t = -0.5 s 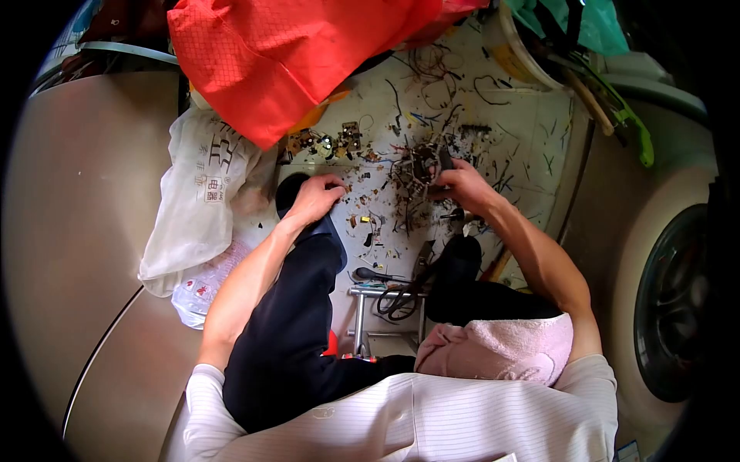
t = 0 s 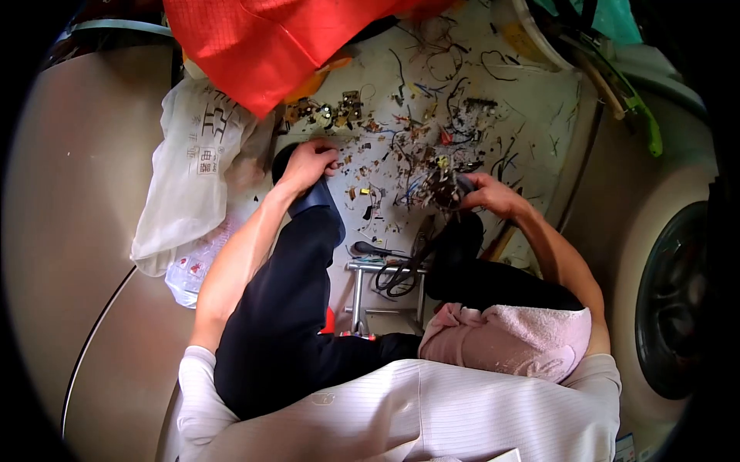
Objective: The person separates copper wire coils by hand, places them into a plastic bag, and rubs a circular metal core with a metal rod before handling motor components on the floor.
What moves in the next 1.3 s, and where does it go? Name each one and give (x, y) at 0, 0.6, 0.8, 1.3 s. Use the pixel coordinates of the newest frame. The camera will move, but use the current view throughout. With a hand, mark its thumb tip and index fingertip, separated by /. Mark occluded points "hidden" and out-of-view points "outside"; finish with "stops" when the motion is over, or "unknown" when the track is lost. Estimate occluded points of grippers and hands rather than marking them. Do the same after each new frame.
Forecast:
dark magnet with clinging metal scraps: (449, 187) (388, 219) (398, 201) (475, 156)
right hand: (460, 203)/(456, 198) (406, 235)/(398, 224) (416, 219)/(411, 211) (482, 166)/(479, 161)

